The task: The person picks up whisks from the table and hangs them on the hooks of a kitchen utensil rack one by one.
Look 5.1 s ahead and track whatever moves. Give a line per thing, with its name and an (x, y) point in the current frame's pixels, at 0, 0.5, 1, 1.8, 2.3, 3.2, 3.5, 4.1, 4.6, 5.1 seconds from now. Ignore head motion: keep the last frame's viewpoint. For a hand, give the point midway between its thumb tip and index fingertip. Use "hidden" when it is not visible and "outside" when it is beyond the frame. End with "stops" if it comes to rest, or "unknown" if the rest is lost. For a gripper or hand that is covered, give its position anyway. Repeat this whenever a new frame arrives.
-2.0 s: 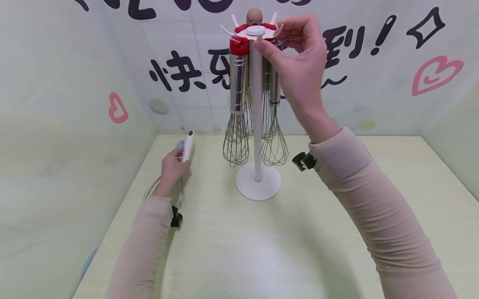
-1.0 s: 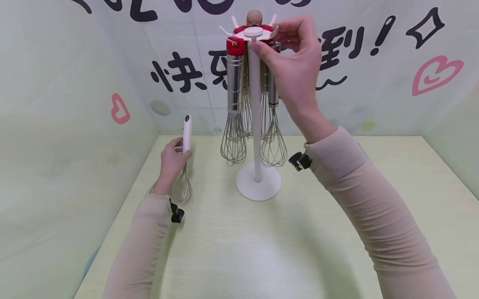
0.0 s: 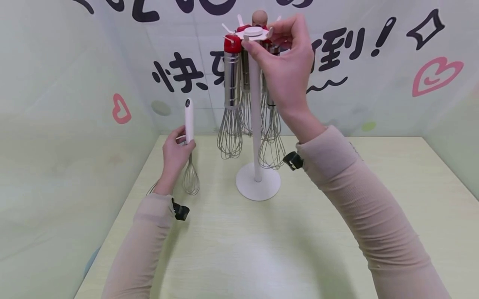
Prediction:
white-handled whisk: (189, 141) (191, 131) (192, 123) (191, 115) (192, 110) (204, 103) (208, 103) (213, 102) (216, 102) (222, 103)
left hand: (183, 134) (184, 124) (185, 115) (184, 107) (185, 103) (197, 98) (200, 98) (206, 97) (209, 98) (215, 98)
right hand: (251, 38) (266, 27) (270, 26) (266, 30) (262, 31) (251, 33) (250, 34) (246, 34) (246, 34) (251, 32)

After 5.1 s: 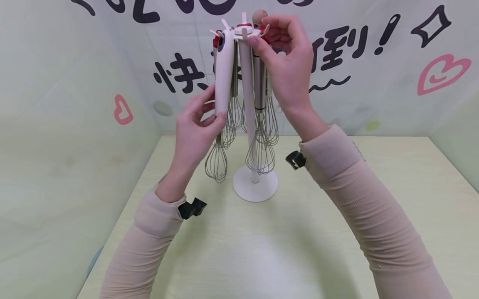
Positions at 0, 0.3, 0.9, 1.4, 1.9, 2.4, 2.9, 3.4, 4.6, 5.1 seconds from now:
left hand: (214, 99) (216, 98) (217, 98) (219, 99) (214, 98) (196, 99) (184, 107) (174, 118) (167, 138) (167, 148)
right hand: (250, 31) (262, 26) (263, 26) (259, 27) (259, 26) (259, 26) (258, 27) (258, 28) (259, 30) (254, 32)

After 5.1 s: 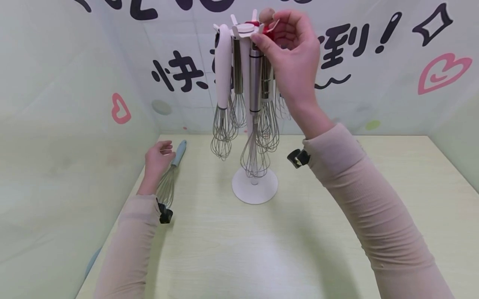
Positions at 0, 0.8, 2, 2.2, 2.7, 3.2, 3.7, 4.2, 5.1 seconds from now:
blue-handled whisk: (173, 169) (173, 169) (173, 168) (173, 168) (169, 165) (168, 156) (172, 145) (175, 130) (182, 106)
left hand: (166, 147) (165, 156) (168, 161) (167, 162) (163, 156) (161, 145) (165, 132) (168, 120) (176, 105)

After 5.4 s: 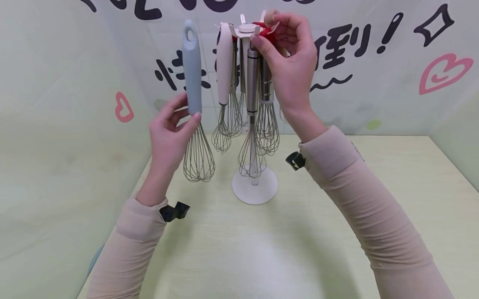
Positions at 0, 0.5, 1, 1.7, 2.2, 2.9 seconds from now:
blue-handled whisk: (195, 103) (205, 103) (213, 102) (218, 102) (220, 102) (225, 105)
left hand: (187, 103) (197, 103) (205, 102) (210, 101) (212, 101) (217, 104)

